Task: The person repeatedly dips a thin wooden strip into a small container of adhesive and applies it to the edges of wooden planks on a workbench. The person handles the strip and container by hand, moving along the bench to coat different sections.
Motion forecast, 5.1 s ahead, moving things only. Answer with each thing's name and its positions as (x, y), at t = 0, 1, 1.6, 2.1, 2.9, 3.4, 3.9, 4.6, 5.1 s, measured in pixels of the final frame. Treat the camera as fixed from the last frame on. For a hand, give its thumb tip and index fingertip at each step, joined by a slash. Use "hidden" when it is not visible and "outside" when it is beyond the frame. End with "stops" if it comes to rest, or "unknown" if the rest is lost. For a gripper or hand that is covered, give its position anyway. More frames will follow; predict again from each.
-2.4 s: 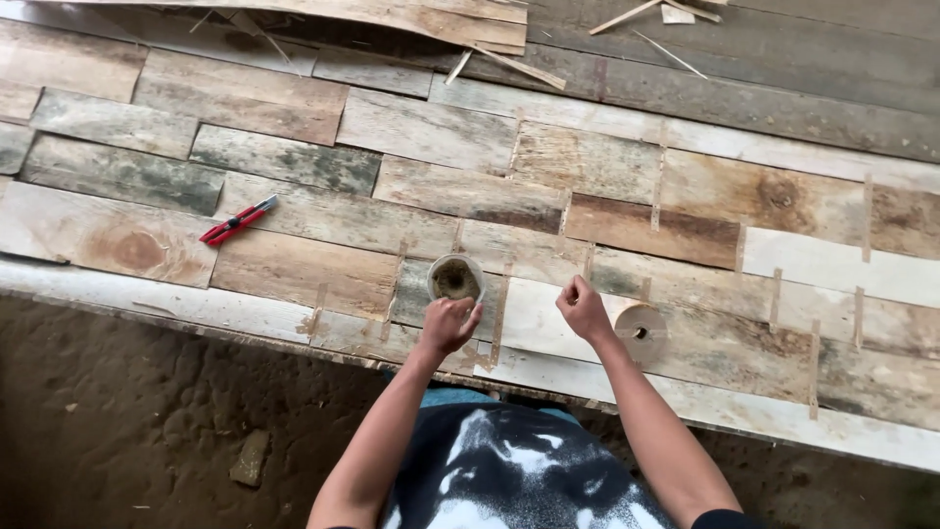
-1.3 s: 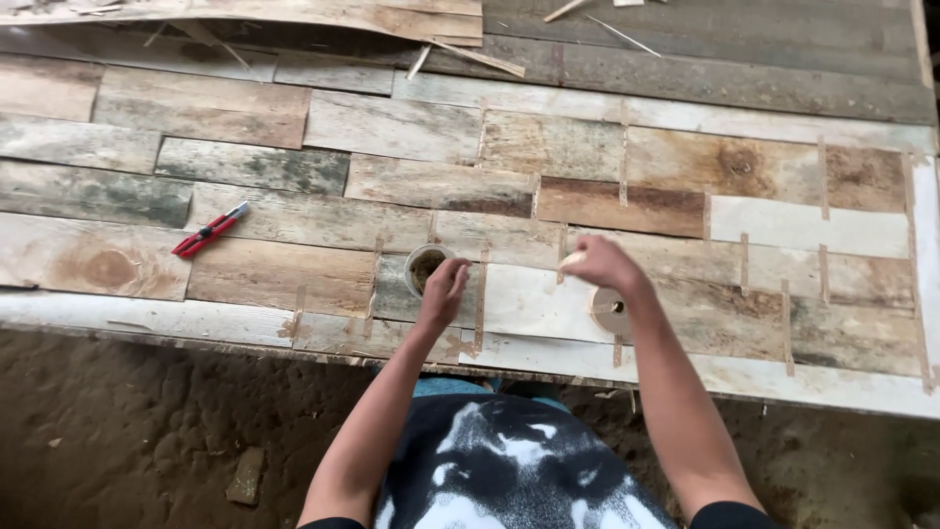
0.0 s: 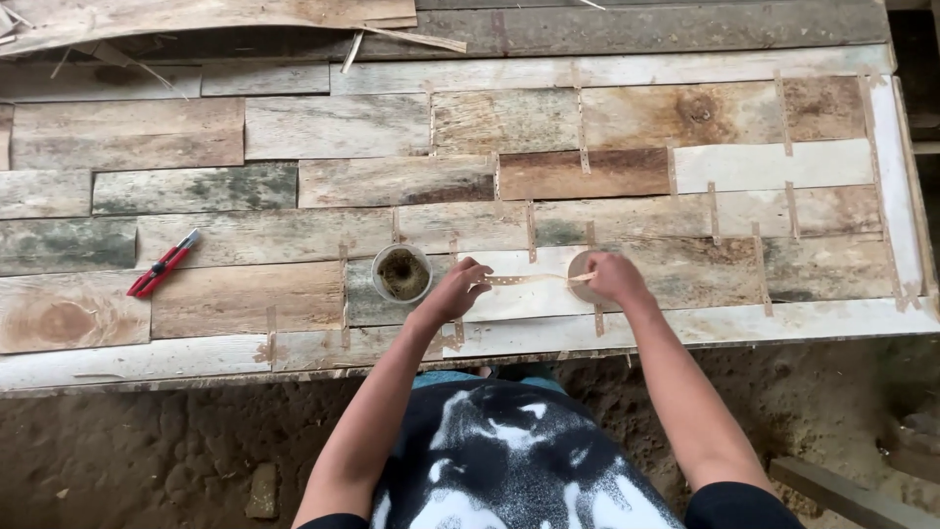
short thin strip of brown tape: (521, 278) (455, 281) (436, 264) (438, 259) (440, 264) (445, 271) (448, 272) (448, 277) (445, 268)
left hand: (490, 288)/(492, 276) (453, 293)/(453, 266) (410, 261)/(408, 248) (416, 255)/(401, 257) (428, 254)/(421, 246) (446, 277)/(458, 247) (453, 281)/(462, 251) (449, 281)/(454, 229) (452, 276)/(450, 224)
right hand: (586, 280)/(585, 280) (447, 296)/(448, 272) (457, 271)/(453, 271) (463, 263)/(459, 258) (454, 271)/(452, 258) (450, 276)/(450, 266) (452, 280)/(453, 274) (458, 280)/(458, 279) (456, 274)/(465, 280)

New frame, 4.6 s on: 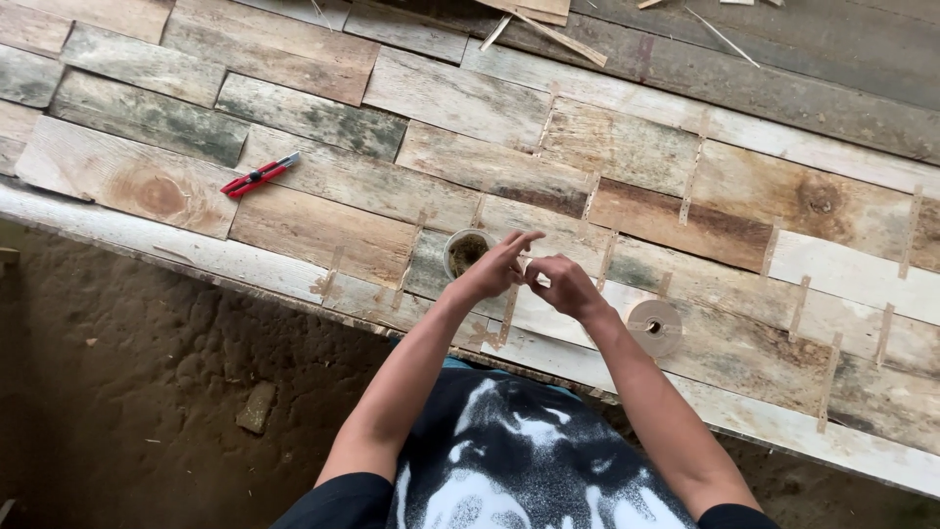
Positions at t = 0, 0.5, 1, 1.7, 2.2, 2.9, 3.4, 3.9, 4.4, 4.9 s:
small clear plastic cup with brown contents: (468, 254) (468, 254) (468, 254) (468, 254) (468, 254) (468, 254) (472, 259) (463, 277) (445, 273) (445, 273)
short thin strip of brown tape: (520, 276) (522, 267) (537, 257) (509, 257) (514, 271) (499, 292) (536, 289) (484, 273) (452, 275) (445, 279)
left hand: (519, 280)/(544, 233) (524, 276)/(541, 227) (541, 263)/(550, 209) (524, 234)/(515, 185) (518, 243)/(506, 200) (514, 291)/(501, 236) (456, 258)/(443, 247) (440, 278)/(440, 262) (416, 288)/(412, 286) (441, 307)/(451, 300)
right hand: (528, 282)/(530, 282) (532, 276)/(539, 286) (552, 256)/(558, 272) (609, 203)/(621, 196) (620, 210)/(623, 199) (506, 282)/(503, 269) (544, 290)/(547, 282) (501, 282)/(507, 276) (469, 282)/(472, 279) (465, 288)/(466, 284)

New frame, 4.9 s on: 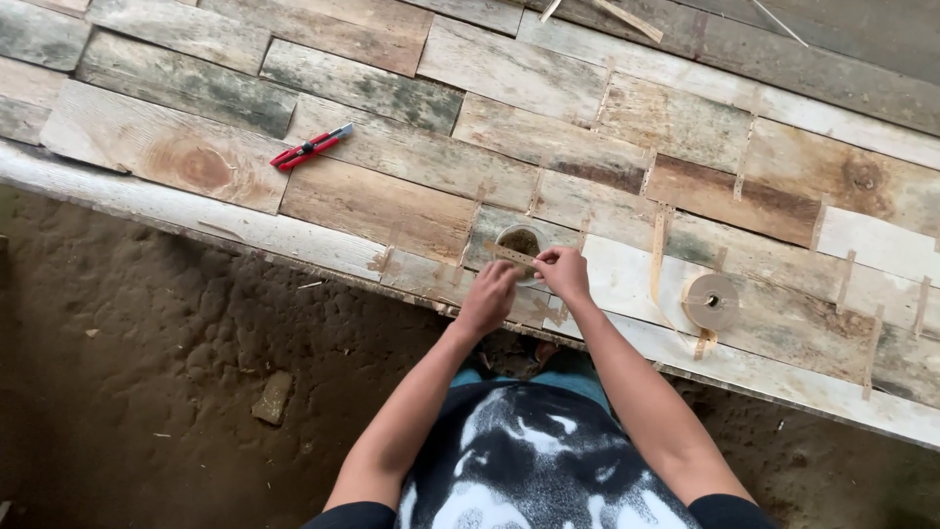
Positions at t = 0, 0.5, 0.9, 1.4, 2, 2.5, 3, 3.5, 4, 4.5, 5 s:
small clear plastic cup with brown contents: (519, 250) (519, 250) (519, 250) (519, 250) (519, 250) (519, 250) (510, 234) (500, 214) stops
short thin strip of brown tape: (514, 256) (509, 257) (506, 252) (506, 250) (519, 257) (532, 263) (547, 253) (571, 262) (560, 280) (554, 278) (561, 289)
left hand: (512, 284)/(524, 276) (521, 301)/(530, 258) (525, 303)/(529, 256) (526, 301)/(525, 250) (520, 290)/(519, 246) (517, 285)/(520, 239) (509, 271)/(526, 229) (524, 257)/(538, 240) (552, 282)/(559, 277) (535, 285)/(540, 264) (550, 297)/(551, 287)
right hand: (536, 265)/(535, 261) (533, 262)/(530, 262) (529, 264)/(534, 260) (528, 262)/(534, 258) (534, 265)/(539, 261) (540, 269)/(554, 259) (568, 261)/(584, 255) (596, 263)/(593, 254) (578, 275)/(575, 266) (579, 277)/(574, 270) (586, 283)/(583, 276)

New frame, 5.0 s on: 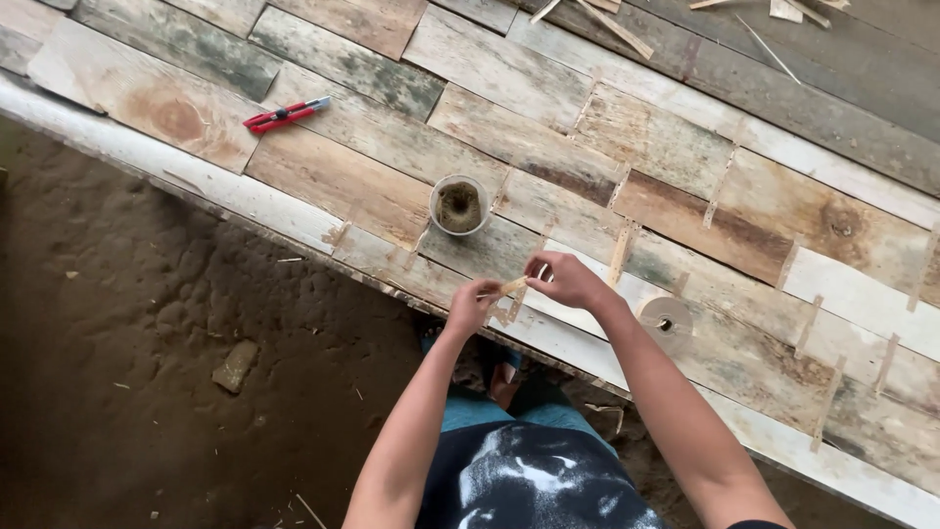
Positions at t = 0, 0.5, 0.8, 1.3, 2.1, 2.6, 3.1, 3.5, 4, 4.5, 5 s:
left hand: (499, 296)/(502, 286) (497, 307)/(492, 301) (495, 314)/(492, 309) (490, 317)/(481, 314) (491, 315)/(480, 312) (491, 316)/(480, 314) (491, 317)/(480, 314) (491, 318)/(479, 315) (489, 321)/(479, 317) (470, 319)/(468, 313) (475, 341)/(491, 319)
right hand: (525, 283)/(525, 276) (526, 274)/(526, 267) (520, 274)/(523, 266) (511, 273)/(513, 267) (513, 269)/(513, 263) (514, 270)/(515, 260) (526, 279)/(512, 271) (528, 304)/(504, 281) (523, 313)/(502, 293) (516, 327)/(493, 308) (522, 333)/(495, 306)

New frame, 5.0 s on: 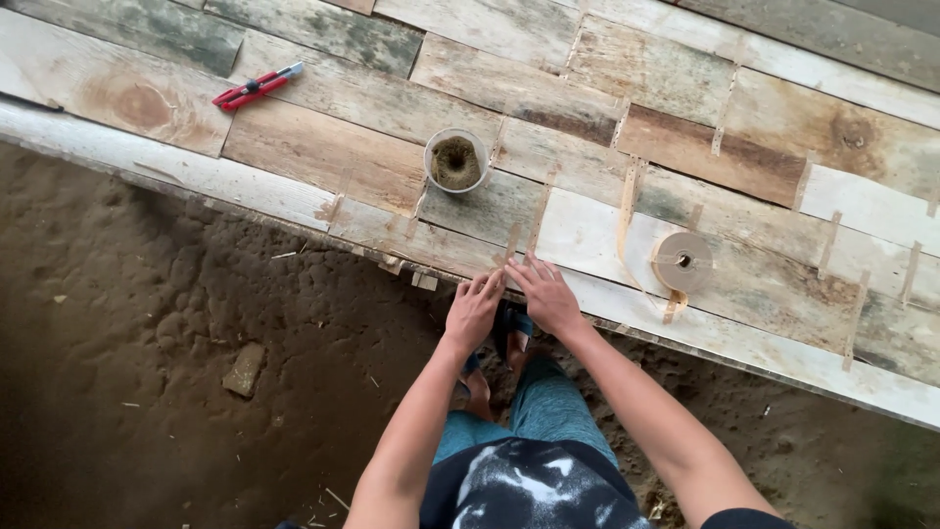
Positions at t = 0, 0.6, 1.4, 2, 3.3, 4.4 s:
left hand: (489, 303)/(503, 279) (496, 297)/(508, 278) (504, 301)/(509, 277) (506, 297)/(514, 276) (503, 299)/(519, 287) (516, 217)/(502, 214)
right hand: (537, 289)/(505, 265) (513, 278)/(507, 251) (520, 270)/(512, 242) (552, 261)/(529, 241) (513, 271)/(515, 230) (634, 261)/(669, 232)

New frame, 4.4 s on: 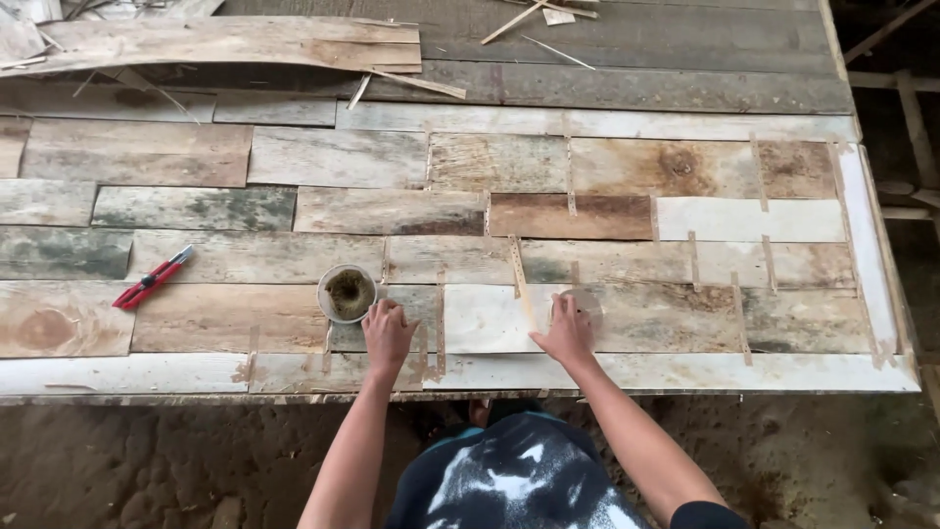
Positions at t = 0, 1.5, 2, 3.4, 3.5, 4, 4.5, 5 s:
small clear plastic cup with brown contents: (347, 292) (257, 294) (203, 300) (210, 278) (203, 270) (207, 268) (214, 271) (224, 277)
roll of brown paper tape: (577, 310) (418, 294) (362, 303) (384, 306) stops
left hand: (418, 325)/(403, 328) (276, 322)/(283, 311) (207, 334)/(214, 328) (199, 309)/(204, 307) (191, 302)/(196, 301) (191, 301)/(194, 300) (195, 300)/(194, 298) (157, 246)/(152, 227)
right hand: (531, 334)/(553, 299) (404, 318)/(401, 296) (341, 326)/(343, 305) (336, 312)/(339, 312) (329, 307)/(334, 308) (267, 264)/(274, 265) (221, 208)/(222, 207) (294, 239)/(295, 245)

